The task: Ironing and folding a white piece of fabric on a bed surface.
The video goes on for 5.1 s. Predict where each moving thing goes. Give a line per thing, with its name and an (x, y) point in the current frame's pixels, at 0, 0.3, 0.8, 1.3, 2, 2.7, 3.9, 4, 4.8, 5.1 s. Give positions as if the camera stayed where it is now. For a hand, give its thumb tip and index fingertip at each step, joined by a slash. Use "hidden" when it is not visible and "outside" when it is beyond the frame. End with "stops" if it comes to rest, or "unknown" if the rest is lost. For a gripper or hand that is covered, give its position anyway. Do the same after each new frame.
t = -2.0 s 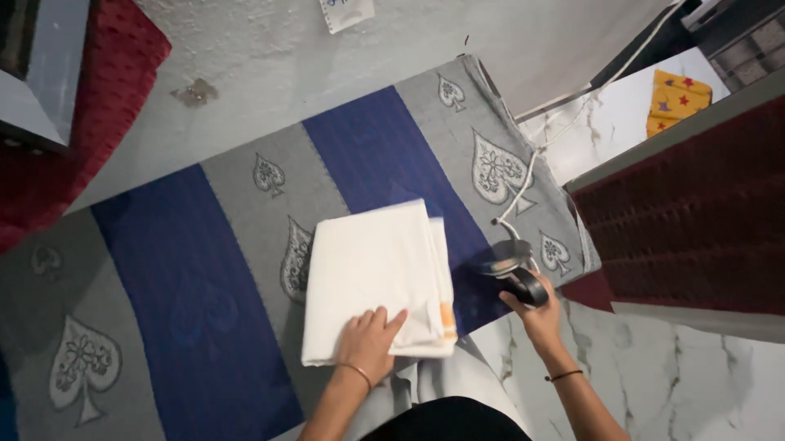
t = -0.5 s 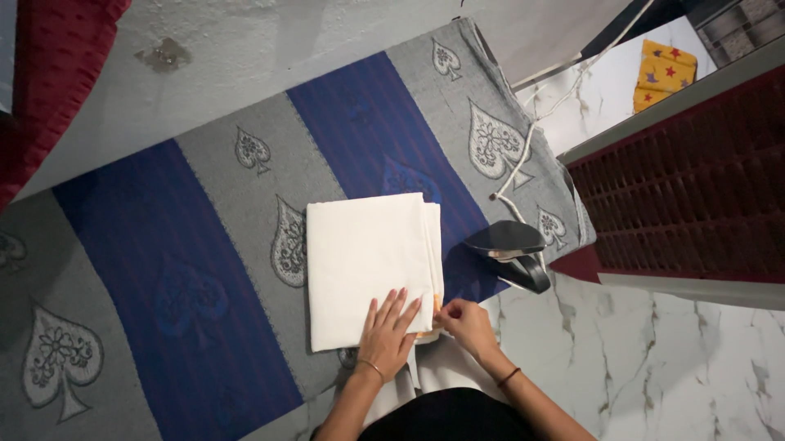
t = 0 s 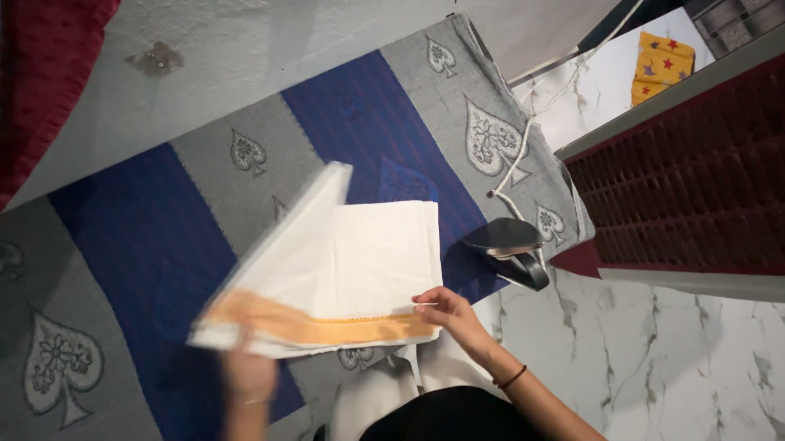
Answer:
white cloth with orange border: (337, 276) (304, 279) stops
black and silver electric iron: (509, 250) (509, 250) (509, 250) (509, 250) (509, 250) (509, 250) (414, 236) (353, 261) (293, 274) (263, 230)
left hand: (248, 326)/(240, 307) (200, 354)/(216, 345) (224, 361)/(212, 362) (195, 338)/(200, 336) (189, 321)/(185, 315) (233, 311)/(187, 313) (360, 289)/(339, 264) (289, 300)/(259, 287) (230, 327)/(194, 327) (226, 329)/(191, 328)
right hand: (420, 312)/(419, 306) (408, 305)/(407, 299) (381, 353)/(361, 320) (404, 339)/(377, 318) (410, 317)/(383, 295) (369, 352)/(359, 309) (420, 248)/(439, 233) (358, 281)/(375, 266) (308, 289)/(311, 266) (277, 215)/(298, 205)

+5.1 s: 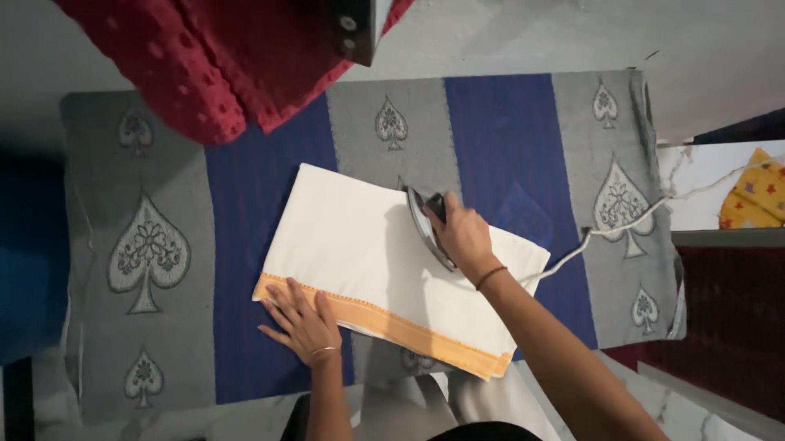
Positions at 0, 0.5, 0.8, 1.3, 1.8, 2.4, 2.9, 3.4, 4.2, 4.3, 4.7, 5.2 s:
white cloth with orange border: (399, 269) (399, 269) (393, 278) (408, 294) (399, 326) (451, 225) (447, 314) (438, 312) (430, 297) stops
black and silver electric iron: (437, 228) (538, 295) (620, 255) (616, 271) (616, 271) (616, 271) (616, 271) (616, 271) (616, 271) (616, 271) (616, 271) (589, 294)
left hand: (322, 295)/(290, 280) (314, 334)/(314, 327) (352, 321)/(366, 314) (385, 325)/(374, 311) (393, 388)/(380, 356) (394, 336)/(386, 319) (408, 324)/(402, 325) (384, 325)/(378, 323) (425, 301)/(409, 268) (394, 280)/(357, 255) (499, 395)/(470, 340) outside
right hand: (427, 212)/(447, 210) (532, 270)/(551, 276) (623, 257)/(635, 256) (594, 319)/(626, 302) (482, 230)/(457, 246) (565, 302)/(569, 290) (513, 318)/(516, 303) (493, 302)/(502, 280) (444, 312)/(456, 276) (471, 306)/(497, 272) (572, 305)/(609, 290) (608, 270)/(599, 273)

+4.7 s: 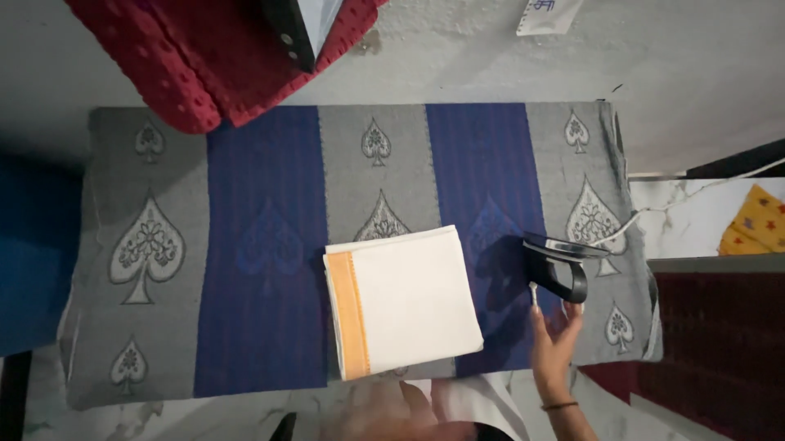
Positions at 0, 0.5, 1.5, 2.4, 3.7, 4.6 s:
black and silver electric iron: (561, 265) (542, 297) (435, 296) (418, 298) (431, 318) (367, 271)
left hand: (417, 356)/(396, 310) outside/(559, 421) (382, 278)/(368, 251) (368, 287)/(349, 258) (367, 344)/(343, 346) (425, 338)/(383, 328)
right hand: (535, 313)/(571, 299) (557, 274)/(553, 279) (422, 279)/(441, 279) (407, 297)/(416, 277) (428, 327)/(427, 304) (343, 266)/(357, 248)

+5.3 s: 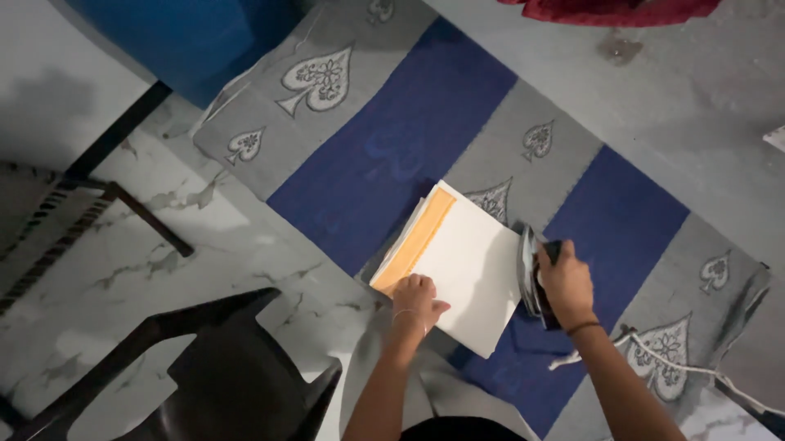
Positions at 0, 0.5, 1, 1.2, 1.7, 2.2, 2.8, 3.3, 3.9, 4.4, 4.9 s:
white cloth with orange border: (456, 267) (456, 267) (456, 267) (456, 267) (456, 267) (458, 266) (498, 225) (463, 268) stops
black and silver electric iron: (538, 276) (495, 338) (460, 318) (426, 290) (449, 227) (513, 291) (623, 355) (556, 320) (423, 305) (430, 259) (471, 258)
left hand: (449, 306)/(428, 287) (427, 314)/(418, 330) (390, 291)/(394, 293) (376, 293)/(387, 294) (402, 291)/(386, 285) (419, 284)/(399, 271) (550, 289)/(558, 247) (429, 308)/(416, 285) (400, 310)/(395, 302) (401, 307)/(388, 279) (424, 316)/(400, 257)
right hand: (537, 250)/(558, 254) (494, 320)/(508, 312) (453, 310)/(461, 296) (413, 290)/(425, 275) (434, 214)/(450, 205) (506, 270)/(524, 264) (635, 334)/(649, 346) (556, 298)/(569, 292) (410, 304)/(420, 285) (416, 251)/(434, 243) (460, 240)/(479, 238)

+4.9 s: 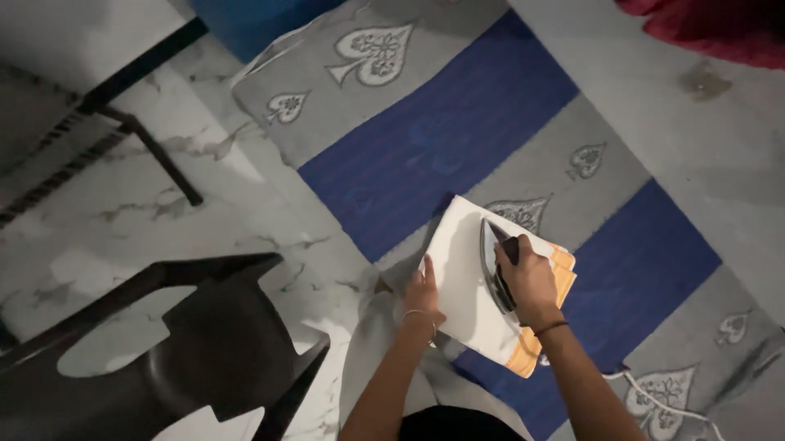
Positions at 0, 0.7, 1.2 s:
black and silver electric iron: (503, 269) (536, 305) (560, 305)
right hand: (496, 249)/(514, 250) (539, 276)/(557, 281) (575, 274)/(587, 282)

